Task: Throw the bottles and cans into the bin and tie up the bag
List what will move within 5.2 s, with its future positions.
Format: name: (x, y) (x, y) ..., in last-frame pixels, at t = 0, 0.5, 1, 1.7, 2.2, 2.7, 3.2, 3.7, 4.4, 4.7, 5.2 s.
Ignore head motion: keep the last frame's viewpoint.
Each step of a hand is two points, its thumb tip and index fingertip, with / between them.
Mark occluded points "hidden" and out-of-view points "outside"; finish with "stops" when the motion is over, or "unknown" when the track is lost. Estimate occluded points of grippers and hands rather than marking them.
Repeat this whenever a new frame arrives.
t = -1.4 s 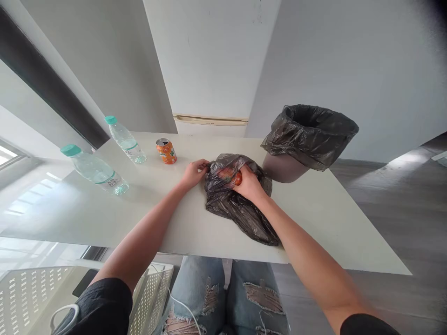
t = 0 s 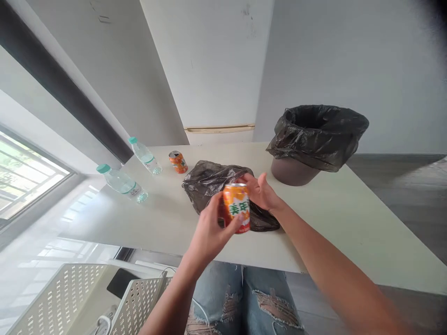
black plastic bag: (213, 186) (224, 201) (237, 245) (233, 222) (232, 225) (235, 227) (212, 223) (212, 216) (211, 214) (218, 214) (213, 217)
orange soda can: (237, 207) (170, 189) (166, 187) stops
left hand: (243, 216)/(233, 196) (181, 192)/(163, 186) (201, 207)/(198, 205) (203, 214)/(195, 204) (209, 219)/(208, 210) (209, 216)/(212, 215) (172, 202)/(170, 196) (178, 205)/(182, 196) (193, 217)/(192, 205) (194, 215)/(197, 203) (183, 215)/(191, 205)
right hand: (261, 173)/(232, 181) (238, 204)/(235, 207) (327, 215)/(313, 226) (250, 173)/(248, 164) (255, 165)/(255, 170) (267, 161)/(250, 169) (255, 172)/(250, 172) (250, 179)/(248, 178) (255, 186)/(247, 177) (259, 176)/(253, 170) (259, 203)/(246, 189)

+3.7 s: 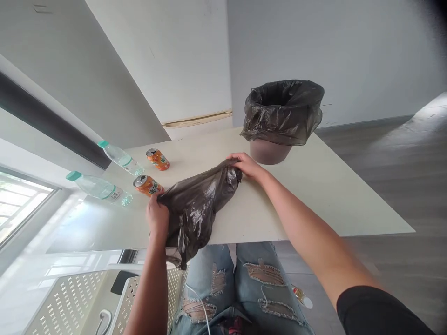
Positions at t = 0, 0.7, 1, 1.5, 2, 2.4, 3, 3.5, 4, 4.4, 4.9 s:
black plastic bag: (196, 207) (196, 205) (202, 204) (198, 208) (219, 202) (219, 200) (224, 200) (226, 198) (222, 198) (215, 202) (221, 205)
left hand: (163, 203)/(165, 193) (179, 211)/(177, 200) (180, 209)/(181, 197) (170, 211)/(177, 200) (188, 191)/(198, 183) (196, 195)/(197, 182) (223, 182)/(228, 168) (231, 176)/(232, 166) (181, 173)/(179, 165) (161, 185)/(138, 186) (158, 190)/(131, 187)
right hand: (226, 166)/(225, 165) (233, 171)/(226, 164) (236, 162)/(230, 157) (236, 187)/(225, 176) (273, 202)/(268, 186) (242, 212)/(236, 196) (253, 191)/(248, 178) (246, 184)/(249, 172) (248, 182)/(247, 172) (272, 201)/(264, 193) (282, 262)/(265, 244)

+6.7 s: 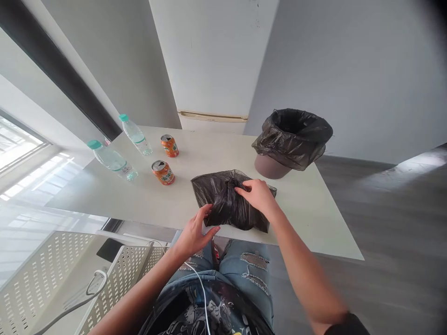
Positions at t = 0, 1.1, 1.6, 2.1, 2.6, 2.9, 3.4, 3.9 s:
black plastic bag: (230, 199) (236, 195) (233, 195) (235, 195) (231, 195) (232, 196) (230, 194) (224, 215)
left hand: (215, 227)/(212, 207) (234, 204)/(236, 187) (229, 209)/(229, 189) (223, 204)/(224, 185) (215, 210)/(217, 189) (217, 211)/(220, 189) (236, 227)/(237, 209) (205, 237)/(212, 231)
right hand: (235, 189)/(249, 196) (245, 200)/(238, 192) (233, 198)/(235, 183) (246, 200)/(245, 180) (243, 220)/(237, 198) (250, 214)/(246, 193) (271, 212)/(271, 201) (274, 259)/(265, 243)

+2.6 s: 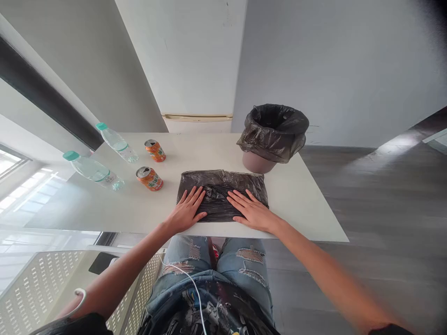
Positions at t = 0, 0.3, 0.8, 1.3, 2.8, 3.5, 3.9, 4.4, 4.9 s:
black plastic bag: (221, 195) (221, 195) (219, 193) (214, 215) (196, 191) stops
left hand: (206, 212)/(206, 190) (208, 212)/(209, 190) (227, 226)/(226, 208) (197, 240)/(204, 233) (176, 188)/(172, 187) (200, 194)/(193, 180) (198, 193)/(192, 179) (192, 192)/(188, 179) (194, 193)/(190, 180)
right hand: (234, 218)/(226, 197) (241, 211)/(234, 191) (260, 207)/(259, 197) (265, 253)/(255, 239) (204, 175)/(208, 179) (199, 190)/(195, 177) (202, 185)/(197, 174) (195, 194)/(191, 183) (198, 195)/(193, 184)

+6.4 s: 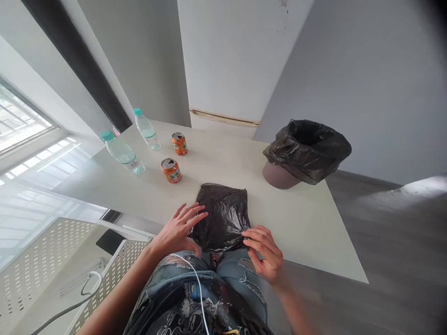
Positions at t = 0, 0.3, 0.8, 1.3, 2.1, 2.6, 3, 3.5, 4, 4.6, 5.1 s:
black plastic bag: (221, 218) (221, 221) (224, 203) (219, 199) (219, 196) (219, 196) (218, 195) (217, 197) (224, 205) (225, 221) (221, 210)
left hand: (202, 245)/(209, 213) (193, 233)/(212, 233) (207, 194)/(205, 191) (201, 186)/(198, 184) (224, 201)/(228, 187) (220, 198)/(223, 183) (209, 191)/(210, 177) (234, 231)/(238, 215) (232, 246)/(237, 231) (207, 245)/(223, 241) (213, 204)/(213, 205)
right hand: (250, 246)/(242, 242) (252, 243)/(231, 235) (241, 203)/(242, 206) (238, 198)/(239, 196) (227, 202)/(227, 188) (227, 202)/(228, 188) (227, 202)/(228, 188) (251, 212)/(250, 200) (251, 229)/(248, 212) (235, 260)/(232, 231) (229, 200)/(229, 206)

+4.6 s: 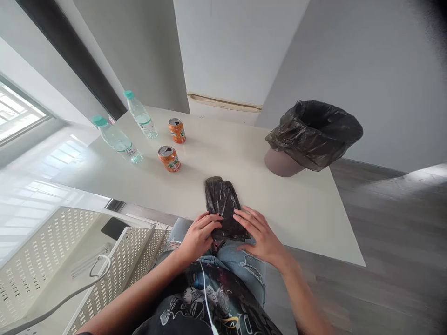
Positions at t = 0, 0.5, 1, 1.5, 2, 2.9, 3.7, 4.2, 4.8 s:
black plastic bag: (224, 209) (220, 198) (222, 194) (224, 194) (225, 192) (225, 191) (224, 191) (226, 191) (226, 188)
left hand: (207, 232)/(223, 229) (213, 192)/(212, 194) (227, 209)/(228, 192) (218, 206)/(221, 206) (218, 189)/(223, 185) (223, 200)/(226, 183) (222, 200)/(226, 183) (222, 200)/(226, 183) (204, 186)/(211, 181)
right hand: (234, 246)/(231, 219) (228, 189)/(228, 194) (229, 196)/(226, 184) (229, 210)/(225, 199) (233, 194)/(226, 184) (226, 196)/(224, 181) (226, 197)/(224, 181) (227, 196)/(229, 180) (214, 195)/(213, 182)

